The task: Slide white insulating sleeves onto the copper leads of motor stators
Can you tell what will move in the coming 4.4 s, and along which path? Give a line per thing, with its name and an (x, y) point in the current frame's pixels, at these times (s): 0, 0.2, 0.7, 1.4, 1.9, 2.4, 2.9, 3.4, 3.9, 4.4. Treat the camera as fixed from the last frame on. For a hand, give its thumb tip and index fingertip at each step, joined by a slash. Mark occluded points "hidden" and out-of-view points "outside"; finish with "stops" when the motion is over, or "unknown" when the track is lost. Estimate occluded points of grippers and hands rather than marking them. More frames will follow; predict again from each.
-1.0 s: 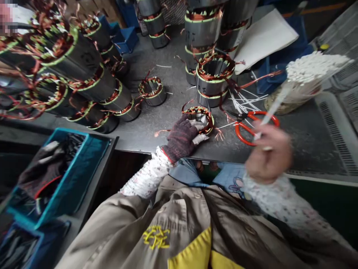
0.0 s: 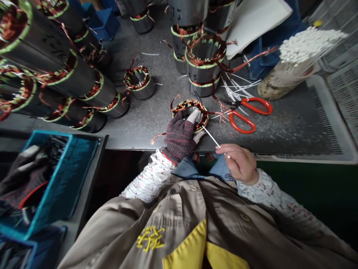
copper-wound motor stator: (191, 118) (191, 118) (189, 117) (189, 118) (189, 117) (196, 121) (194, 119) (199, 121) (194, 118) (194, 119)
white insulating sleeve: (213, 140) (214, 140) (202, 129) (203, 130) (208, 130) hidden hidden hidden (192, 106) (188, 104)
white insulating sleeve: hidden hidden hidden hidden hidden hidden hidden (301, 65) (215, 133) (215, 131)
left hand: (203, 131)/(199, 111) (205, 132)/(198, 111) (201, 125)/(203, 123) (201, 129)/(205, 124) (202, 129)/(199, 115) (198, 137)/(196, 117) (187, 130)/(190, 129) (197, 136)/(199, 130) (204, 133)/(201, 129) (206, 133)/(198, 106)
right hand: (226, 159)/(220, 162) (223, 152)/(216, 154) (204, 127)/(204, 135) (200, 128)/(207, 136) (223, 126)/(225, 139) (194, 129)/(197, 127) (207, 127)/(209, 129) (294, 66)/(301, 71) (228, 159)/(224, 161) (228, 143)/(221, 146)

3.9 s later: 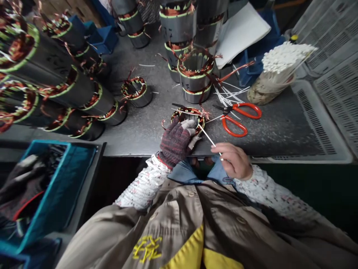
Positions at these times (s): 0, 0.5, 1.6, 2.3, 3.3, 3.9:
copper-wound motor stator: (188, 124) (188, 125) (188, 124) (192, 126) (192, 127) (196, 128)
white insulating sleeve: (208, 137) (208, 136) (199, 136) (205, 133) hidden hidden
left hand: (198, 138)/(194, 133) (200, 137)/(191, 112) (197, 134)/(200, 130) (201, 139)/(201, 137) (181, 133)/(188, 133) (189, 142)/(192, 139)
right hand: (221, 162)/(218, 164) (221, 146)/(214, 150) (199, 134)/(204, 141) (210, 118)/(211, 133) (201, 138)/(192, 137) (200, 139)/(193, 139)

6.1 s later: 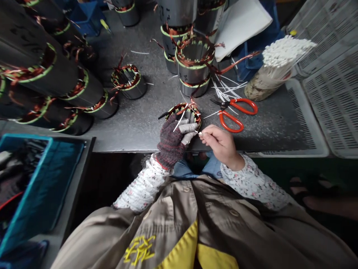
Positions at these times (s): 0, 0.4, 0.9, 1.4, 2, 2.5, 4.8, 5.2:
copper-wound motor stator: (185, 120) (185, 120) (186, 122) (191, 127) (188, 128) (188, 127) (115, 65) (115, 65)
copper-wound motor stator: (195, 60) (195, 60) (195, 60) (195, 60) (195, 60) (195, 60) hidden (180, 119)
red-handled scissors: (230, 111) (230, 111) (230, 111) (232, 111) (226, 125) (227, 136) (227, 117) (227, 117)
white insulating sleeve: (199, 134) (197, 134) (207, 133) (189, 114) (187, 114) (175, 102) hidden hidden
white insulating sleeve: hidden hidden hidden hidden hidden hidden (294, 67) (311, 65)
left hand: (194, 131)/(196, 128) (194, 134)/(197, 128) (197, 135)/(192, 135) (195, 148)/(192, 132) (191, 149)/(188, 138) (192, 149)/(189, 138) unknown
right hand: (203, 133)/(200, 140) (196, 135)/(203, 142) (217, 123)/(222, 138) (235, 120)/(231, 111) (217, 128)/(215, 114) (221, 137)/(217, 128) (276, 78)/(275, 84) (309, 57)/(311, 64)

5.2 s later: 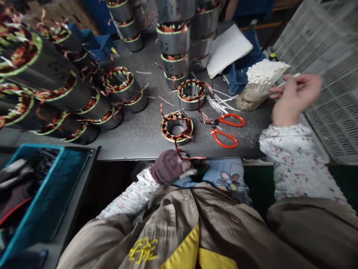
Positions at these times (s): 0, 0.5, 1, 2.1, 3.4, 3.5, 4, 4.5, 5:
copper-wound motor stator: (177, 129) (176, 128) (179, 130) (180, 129) (184, 130) (185, 130) (191, 130) (183, 130) (181, 129)
white insulating sleeve: (285, 82) (247, 106) (205, 132) (191, 138) hidden hidden hidden (192, 104) (191, 105)
white insulating sleeve: hidden hidden hidden hidden hidden hidden (278, 78) (219, 125) (194, 135)
left hand: (191, 163)/(189, 160) (183, 145)/(169, 120) (191, 139)/(188, 136) (190, 138)/(193, 135) (178, 144)/(183, 135) (177, 143)/(184, 139) (181, 144)/(189, 141) (190, 143)/(189, 136) (192, 139)/(186, 119)
right hand: (283, 76)/(286, 81) (185, 143)/(187, 148) (209, 157)/(206, 160) (193, 138)/(196, 144) (187, 145)/(188, 143) (188, 145)/(189, 143) (230, 96)/(237, 101) (230, 140)/(225, 141) (202, 140)/(202, 145)

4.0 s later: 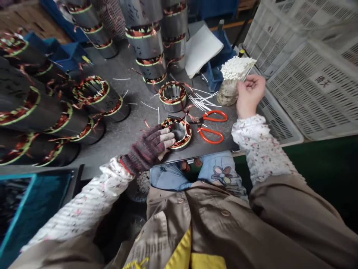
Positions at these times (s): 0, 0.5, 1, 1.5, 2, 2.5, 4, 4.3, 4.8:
copper-wound motor stator: (176, 134) (169, 134) (167, 134) (167, 134) (167, 133) (171, 135) (169, 133) stops
white insulating sleeve: hidden (174, 107) (173, 108) (175, 107) (175, 107) (184, 105) (158, 118) stops
white insulating sleeve: (246, 75) (202, 125) (181, 137) (180, 139) (182, 143) hidden (164, 108) stops
white insulating sleeve: hidden hidden hidden hidden hidden hidden (193, 143) (189, 147) (181, 142)
left hand: (169, 149)/(176, 145) (179, 146)/(176, 139) (179, 141)/(170, 123) (178, 140)/(180, 135) (178, 141)/(176, 136) (186, 145)/(186, 141) (181, 144)/(176, 141) (181, 144)/(175, 129) (175, 141)/(178, 137)
right hand: (207, 95)/(215, 100) (215, 138)/(210, 140) (189, 142)/(190, 146) (181, 139)/(186, 145) (186, 149)/(190, 157) (167, 118)/(172, 128) (207, 152)/(204, 158) (198, 149)/(198, 157) (183, 141)/(185, 147)

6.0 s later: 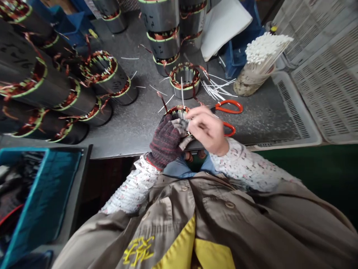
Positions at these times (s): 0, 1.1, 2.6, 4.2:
copper-wound motor stator: (180, 124) (176, 127) hidden (77, 57)
copper-wound motor stator: (185, 81) (185, 81) (185, 81) (181, 115)
red-handled scissors: (222, 114) (213, 129) (218, 123) (222, 122)
white insulating sleeve: (189, 127) (172, 120) hidden hidden
left hand: (191, 138)/(186, 133) (184, 147)/(175, 139) unknown
right hand: (189, 122)/(193, 130) (208, 132)/(203, 120) (218, 128)/(217, 124) unknown

